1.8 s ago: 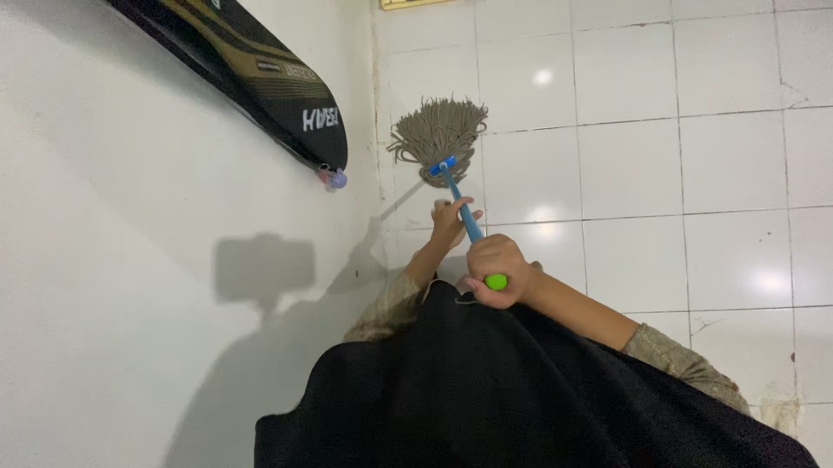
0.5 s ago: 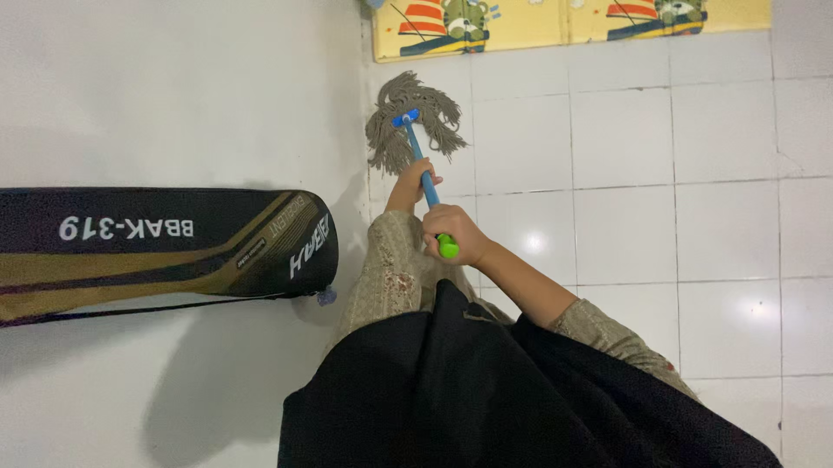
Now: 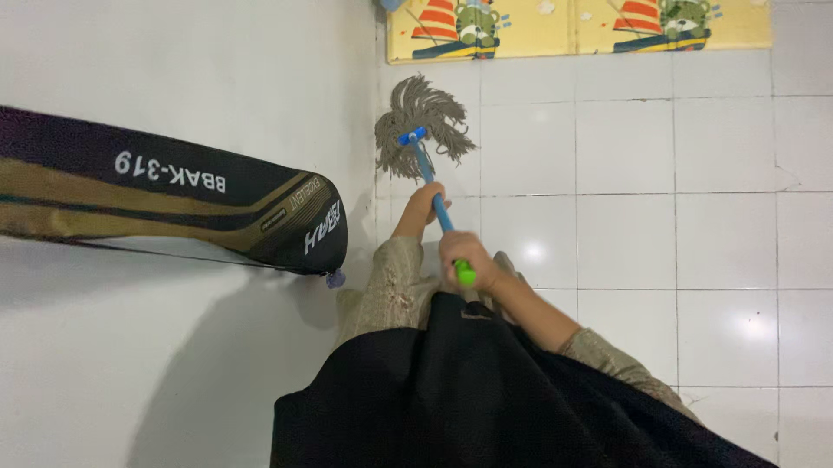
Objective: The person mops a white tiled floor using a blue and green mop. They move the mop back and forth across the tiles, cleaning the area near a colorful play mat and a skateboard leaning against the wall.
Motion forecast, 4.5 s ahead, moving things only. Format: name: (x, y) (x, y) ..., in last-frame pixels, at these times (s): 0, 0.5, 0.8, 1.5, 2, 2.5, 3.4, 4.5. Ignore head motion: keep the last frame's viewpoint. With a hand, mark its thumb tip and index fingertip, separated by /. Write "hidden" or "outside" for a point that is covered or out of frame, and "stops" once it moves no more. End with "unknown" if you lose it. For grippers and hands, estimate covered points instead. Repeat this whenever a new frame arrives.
string mop with blue and green handle: (426, 169) (364, 222) (343, 260) (371, 281) (400, 222) (413, 156) (436, 166) (367, 300)
left hand: (454, 201)/(443, 197) (414, 248)/(399, 246) (400, 285)/(383, 282) (416, 290)/(410, 289) (430, 244)/(422, 247) (428, 180)/(431, 173) (449, 187)/(447, 189) (408, 315)/(406, 309)
right hand: (446, 267)/(453, 269) (361, 335)/(372, 338) (328, 376)/(346, 378) (376, 399)/(390, 407) (406, 331)/(414, 337) (405, 267)/(417, 274) (433, 283)/(440, 287) (385, 396)/(402, 403)

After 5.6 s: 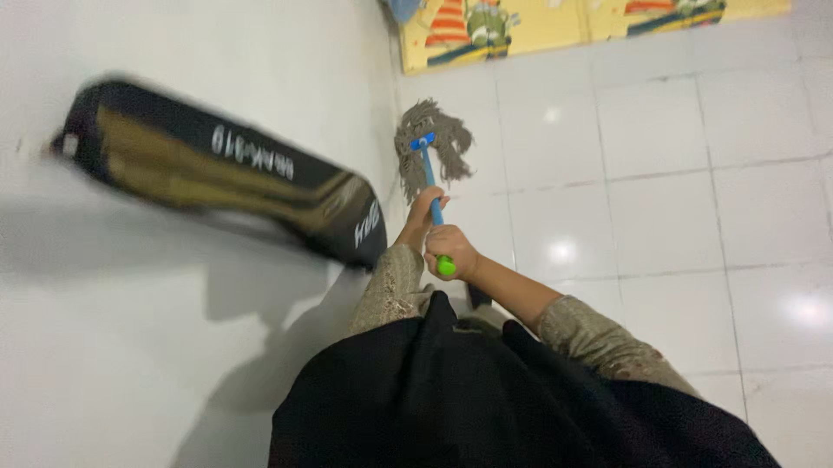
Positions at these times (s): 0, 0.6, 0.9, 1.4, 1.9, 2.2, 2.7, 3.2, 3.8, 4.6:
string mop with blue and green handle: (428, 173) (446, 150) (438, 165) (389, 226) (368, 298) (370, 312) (382, 251) (373, 212) (395, 230) (404, 287)
left hand: (450, 197)/(442, 199) (465, 173)/(458, 180) (464, 184)/(458, 193) (425, 234)/(421, 240) (411, 299)/(401, 306) (407, 317)/(401, 324) (402, 260)/(407, 252) (395, 215)/(397, 204) (423, 232)/(423, 237) (439, 307)/(426, 308)
right hand: (429, 255)/(437, 258) (455, 229)/(462, 230) (458, 230)/(469, 234) (409, 293)/(422, 294) (378, 385)/(396, 389) (367, 440)/(375, 443) (369, 372)/(381, 373) (353, 319)/(363, 322) (394, 330)/(400, 336) (386, 398)/(398, 404)

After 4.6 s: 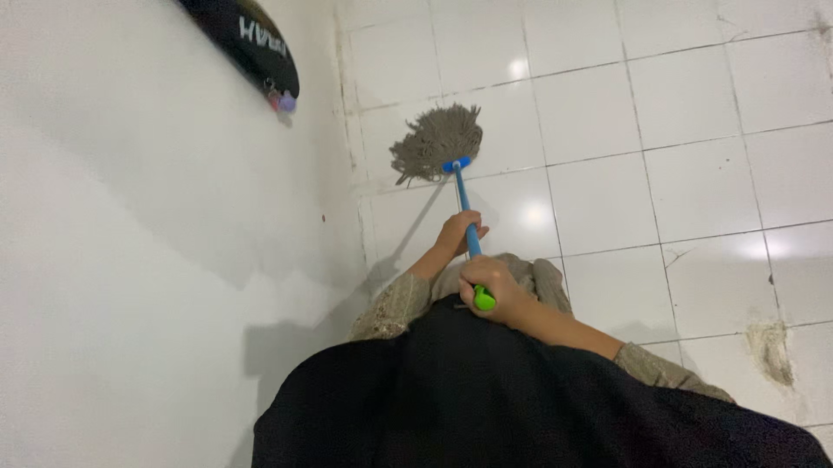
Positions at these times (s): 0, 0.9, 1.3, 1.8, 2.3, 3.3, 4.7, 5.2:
string mop with blue and green handle: (462, 195) (495, 159) (517, 119) (549, 83) (538, 106) (518, 122) (495, 62) (510, 95)
left hand: (486, 231)/(473, 232) (507, 180)/(501, 186) (521, 138)/(521, 137) (552, 128)/(549, 123) (550, 141)/(543, 145) (540, 168)/(533, 172) (509, 94)/(499, 105) (523, 135)/(513, 141)
right hand: (462, 287)/(474, 292) (505, 243)/(524, 249) (539, 190)/(554, 196) (576, 159)/(592, 165) (586, 161)/(597, 172) (541, 182)/(557, 196) (491, 86)/(507, 103) (525, 94)/(536, 112)

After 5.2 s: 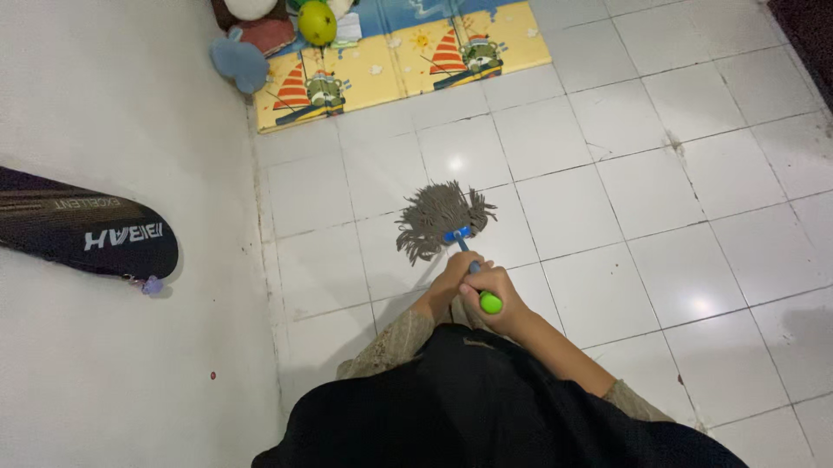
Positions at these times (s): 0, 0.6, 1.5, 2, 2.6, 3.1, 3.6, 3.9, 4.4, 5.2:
string mop with blue and green handle: (463, 247) (473, 278) (450, 229) (461, 218) (480, 199) (485, 214) (479, 198) (472, 183) (478, 163) (483, 178)
left hand: (488, 264)/(479, 268) (503, 291)/(489, 299) (476, 251)/(461, 256) (482, 226)/(476, 237) (514, 216)/(507, 218) (512, 238)/(503, 245) (497, 243)/(486, 244) (490, 217)/(486, 212) (484, 184)/(488, 191) (504, 210)/(491, 209)
right hand: (463, 283)/(476, 297) (472, 339)/(488, 354) (437, 293)/(455, 302) (461, 256)/(474, 269) (537, 231)/(554, 242) (517, 222)/(531, 245) (478, 260)/(487, 268) (459, 224)/(468, 234) (471, 217)/(485, 233) (486, 188)/(500, 210)

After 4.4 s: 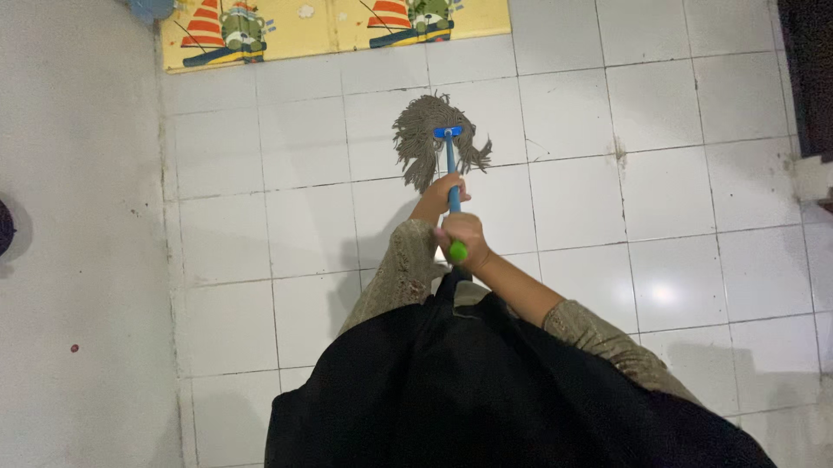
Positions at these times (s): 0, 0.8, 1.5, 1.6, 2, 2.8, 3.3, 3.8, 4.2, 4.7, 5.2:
string mop with blue and green handle: (452, 160) (455, 178) (437, 213) (434, 217) (429, 207) (447, 162) (464, 151) (456, 143) (432, 151) (419, 197) (414, 215)
left hand: (458, 180)/(462, 188) (477, 208)/(464, 205) (468, 240)/(457, 247) (464, 239)/(450, 251) (451, 236)/(437, 247) (463, 191)/(455, 189) (479, 174)/(473, 166) (485, 173)/(467, 185) (460, 192)/(449, 192) (448, 223)/(450, 223) (442, 246)/(430, 255)
right hand: (435, 222)/(448, 239) (448, 200)/(461, 224) (428, 286)/(449, 285) (427, 299)/(450, 294) (401, 295)/(421, 300) (402, 232)/(425, 242) (453, 210)/(469, 221) (452, 208)/(475, 219) (409, 180)/(424, 199) (396, 244)/(403, 257) (391, 311)/(413, 309)

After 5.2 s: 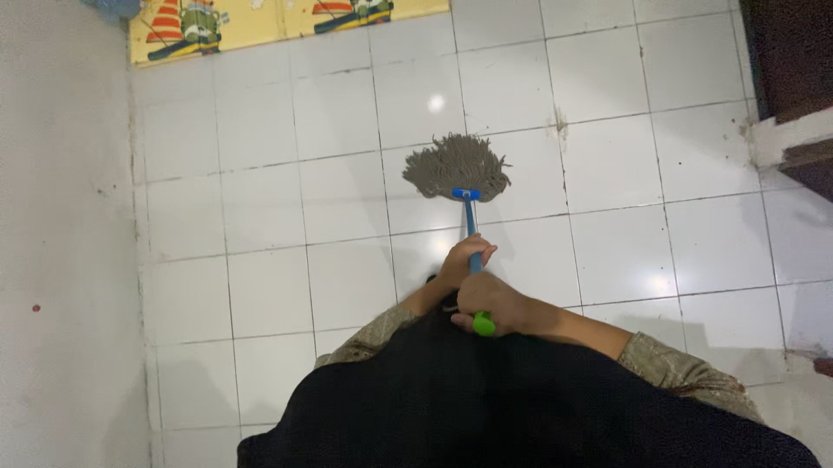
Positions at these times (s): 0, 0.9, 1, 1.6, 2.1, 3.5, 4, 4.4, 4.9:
string mop with blue and green handle: (470, 221) (485, 163) (483, 160) (499, 176) (490, 184) (492, 189) (492, 158) (500, 154) (521, 147)
left hand: (495, 250)/(482, 260) (489, 196)/(492, 182) (488, 182)/(484, 169) (503, 194)/(500, 192) (508, 207)/(499, 213) (504, 225)/(492, 230) (503, 183)/(500, 179) (501, 169)/(494, 161) (532, 166)/(521, 157)
right hand: (456, 321)/(478, 318) (454, 222)/(468, 229) (456, 213)/(471, 221) (477, 236)/(508, 236) (485, 273)/(506, 273) (467, 283)/(484, 287) (468, 222)/(480, 228) (480, 227)/(495, 227) (523, 219)/(540, 216)

